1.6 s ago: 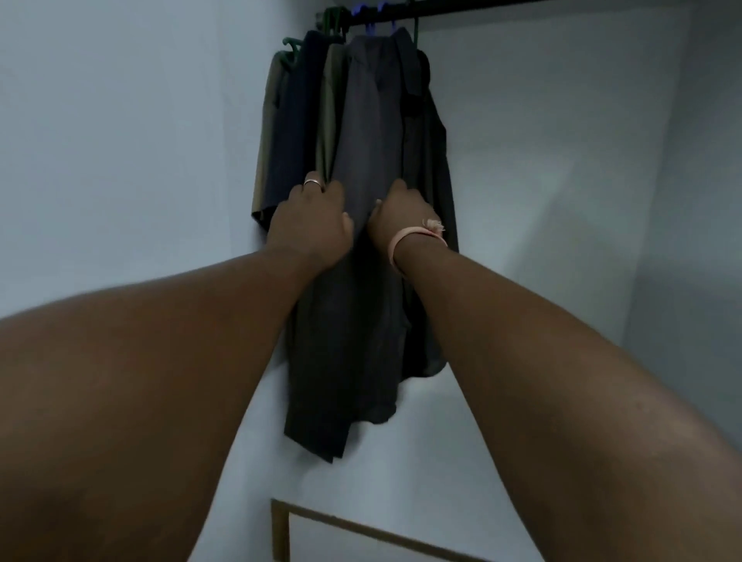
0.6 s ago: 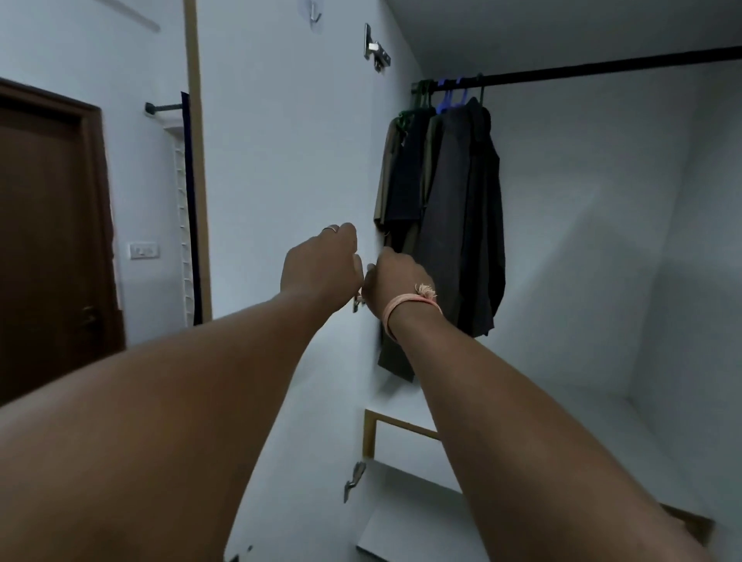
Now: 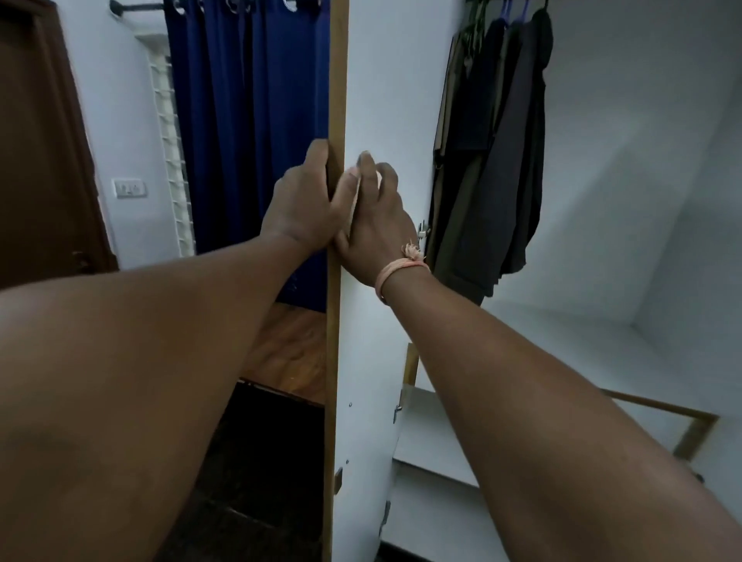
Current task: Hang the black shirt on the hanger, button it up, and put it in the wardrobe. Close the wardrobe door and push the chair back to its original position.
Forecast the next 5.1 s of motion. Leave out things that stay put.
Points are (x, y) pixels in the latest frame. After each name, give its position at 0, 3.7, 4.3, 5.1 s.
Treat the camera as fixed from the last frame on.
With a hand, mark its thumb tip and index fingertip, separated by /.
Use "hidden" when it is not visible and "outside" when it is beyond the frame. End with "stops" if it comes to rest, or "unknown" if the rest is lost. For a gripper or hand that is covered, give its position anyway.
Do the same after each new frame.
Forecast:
wooden wardrobe door with white inner face: (377, 267) (503, 246) (525, 242) (525, 242)
left hand: (353, 167)/(336, 169) (563, 347)/(554, 347) outside outside
right hand: (332, 212)/(369, 156) (595, 288)/(603, 302) outside outside

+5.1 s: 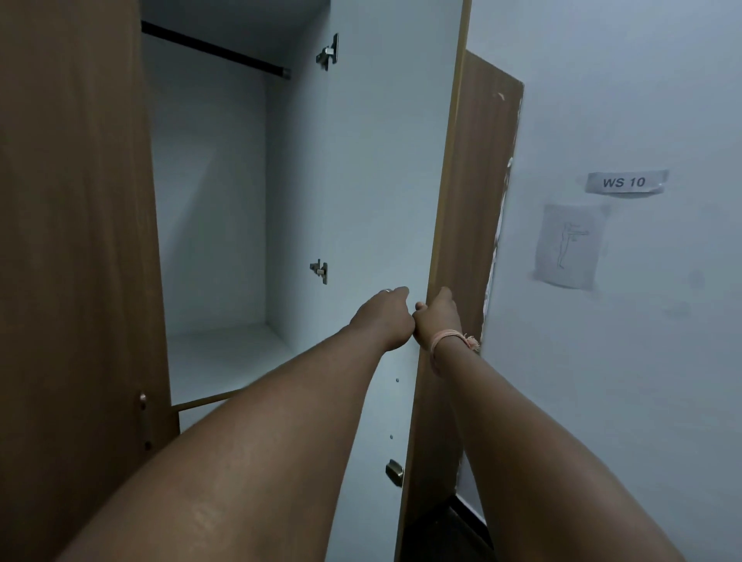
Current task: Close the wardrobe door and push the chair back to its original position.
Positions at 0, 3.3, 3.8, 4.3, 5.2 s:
wooden wardrobe door with white inner face: (383, 261) (260, 278) (251, 287) (251, 287) hidden
right hand: (423, 313)/(429, 302) (186, 370)/(197, 368) (237, 323)/(250, 325) (330, 334)/(343, 333) outside

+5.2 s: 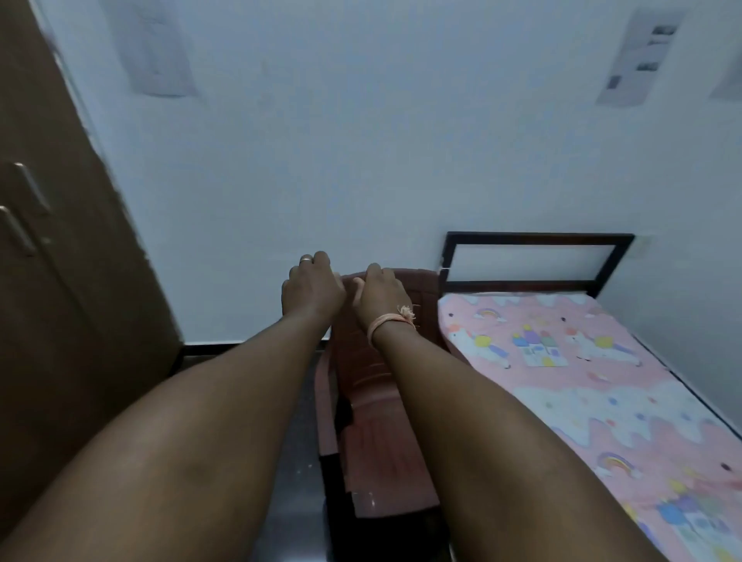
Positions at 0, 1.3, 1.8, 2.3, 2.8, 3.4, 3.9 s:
maroon plastic armchair: (380, 388) (380, 388) (389, 385) (390, 366) (381, 312) (373, 299) (379, 288)
left hand: (333, 273)/(324, 266) (364, 344)/(348, 348) (327, 370)/(331, 385) (328, 370)/(317, 376) (329, 310)/(317, 312) (326, 298)/(315, 299) (351, 269)/(344, 263)
right hand: (358, 278)/(368, 279) (435, 336)/(447, 334) (442, 357)/(459, 347) (447, 346)/(464, 337) (433, 303)/(450, 299) (426, 296)/(435, 292) (406, 268)/(407, 266)

